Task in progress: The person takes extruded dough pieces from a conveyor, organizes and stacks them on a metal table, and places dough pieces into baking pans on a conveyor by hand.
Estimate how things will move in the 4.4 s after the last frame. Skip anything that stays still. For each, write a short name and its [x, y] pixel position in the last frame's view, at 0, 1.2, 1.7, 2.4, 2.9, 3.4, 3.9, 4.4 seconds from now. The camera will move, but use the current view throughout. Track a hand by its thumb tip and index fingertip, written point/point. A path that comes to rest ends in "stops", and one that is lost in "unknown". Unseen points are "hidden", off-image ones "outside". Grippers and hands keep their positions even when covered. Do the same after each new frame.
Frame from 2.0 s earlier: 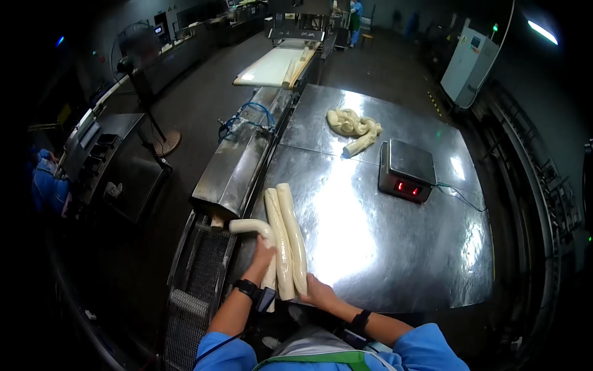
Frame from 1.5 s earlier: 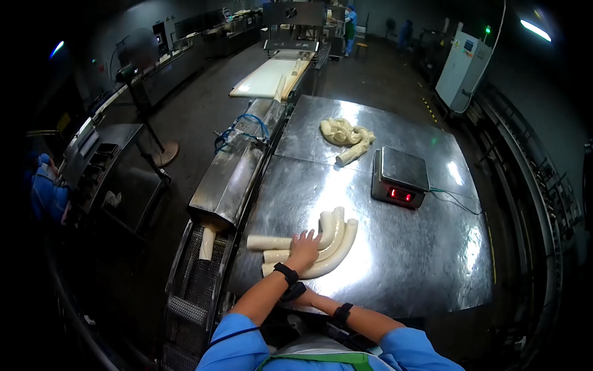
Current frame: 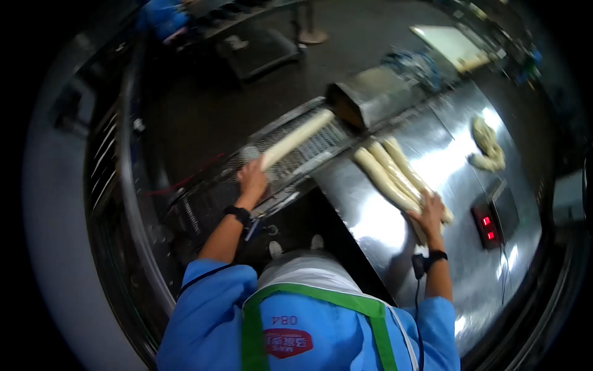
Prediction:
pale dough log: [397, 176] [409, 176] stops
pale dough log: [384, 183] [392, 181] [396, 172] [396, 172] [396, 172] [396, 172] [396, 172] [412, 208]
pale dough log: [296, 138] [241, 185] [387, 182] [383, 173] [389, 188] [378, 181] [388, 216] [401, 210]
pale dough log: hidden [311, 134] [311, 134] [302, 127] [285, 138] [249, 168] [206, 240] [100, 254]
left hand: [261, 176]/[260, 157] [245, 189]/[251, 179] [336, 184]/[339, 166] [277, 154]/[283, 133] [252, 175]/[253, 149] [232, 195]/[234, 187] [217, 233]/[224, 222] [99, 248]/[96, 241]
right hand: [408, 212]/[425, 190] [413, 221]/[421, 207] [403, 219]/[415, 201] [398, 200]/[405, 185] [401, 232]/[412, 215] [395, 221]/[407, 207] [400, 265]/[411, 244] [414, 253]/[422, 242]

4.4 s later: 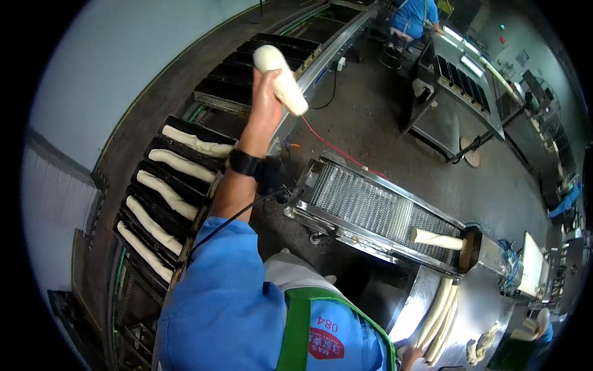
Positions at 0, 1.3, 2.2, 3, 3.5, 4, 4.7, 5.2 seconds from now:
pale dough log: [442, 317] [237, 81] [237, 81] [237, 81] [237, 81] [237, 81] [224, 138] [196, 166]
pale dough log: [434, 312] [223, 100] stops
pale dough log: [278, 76] [206, 136] [204, 142] [179, 139] [187, 153] [197, 170] [167, 177] [167, 177]
pale dough log: [437, 240] [437, 240] [306, 28] [253, 70] stops
pale dough log: hidden hidden hidden [431, 209] [385, 74] [253, 67] [253, 67] [235, 94]
left hand: [280, 71]/[274, 60] [217, 140]/[203, 140] [220, 148]/[207, 143] [189, 142]/[180, 140] unknown
right hand: [410, 344]/[418, 342] [359, 151]/[355, 135] [386, 13]/[390, 8] [395, 211]/[398, 198] [466, 73]/[463, 67] [319, 91]/[320, 87] [404, 163]/[397, 164] [410, 174]/[404, 176]

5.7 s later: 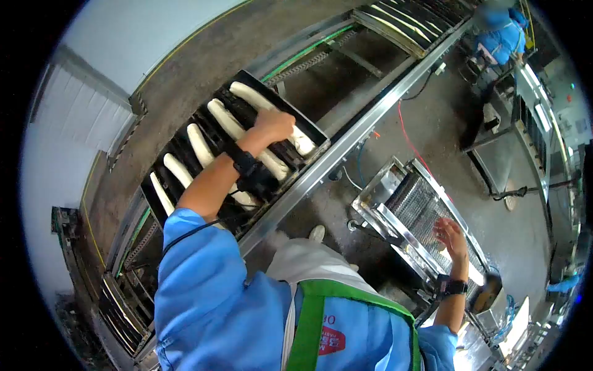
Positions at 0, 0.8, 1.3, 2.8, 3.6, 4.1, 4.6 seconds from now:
pale dough log: [471, 270] [457, 205] [464, 215] [437, 341] [437, 333] [438, 328] [436, 314]
left hand: [287, 133]/[290, 127] [304, 114]/[301, 109] [418, 169]/[429, 162] [457, 312]/[464, 317] [467, 304]/[470, 304] [447, 299]/[455, 297] [457, 279]/[466, 274]
right hand: [446, 222]/[440, 220] [446, 206]/[452, 190] [457, 226]/[465, 219] [416, 359]/[419, 360] [404, 360]/[409, 359] [398, 358]/[407, 358] [404, 349]/[415, 350]

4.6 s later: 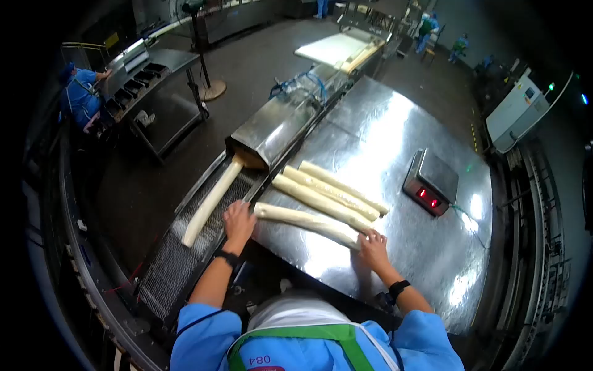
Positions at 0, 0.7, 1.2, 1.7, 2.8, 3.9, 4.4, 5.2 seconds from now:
pale dough log: [322, 203] [322, 203] [317, 223] hidden outside stops
pale dough log: [308, 222] [346, 227] [310, 273] [97, 325] [121, 366] outside outside outside
pale dough log: [211, 202] [205, 304] hidden hidden hidden hidden hidden hidden
pale dough log: hidden hidden hidden hidden hidden hidden [197, 235] [126, 292]
left hand: [251, 213]/[245, 202] [202, 299]/[210, 289] unknown
right hand: [362, 249]/[362, 235] [388, 250]/[391, 235] [321, 223]/[322, 212] unknown

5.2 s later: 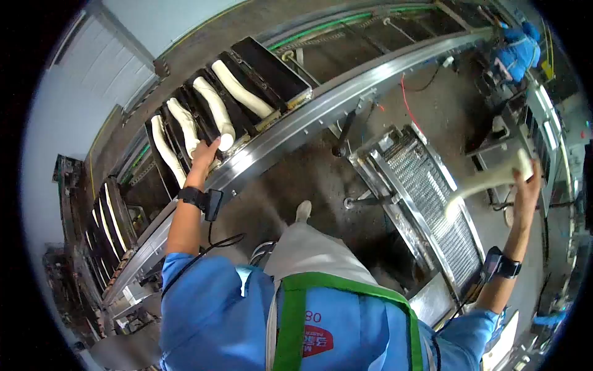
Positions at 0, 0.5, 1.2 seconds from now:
pale dough log: [217, 109] [231, 112] [249, 102]
pale dough log: [188, 128] [200, 133] [215, 124]
pale dough log: [487, 180] [290, 61] [301, 67]
left hand: [221, 139]/[207, 143] [246, 146]/[226, 151] [266, 135]/[239, 130]
right hand: [514, 171]/[520, 159] [334, 92]/[343, 70] [371, 139]/[367, 134]

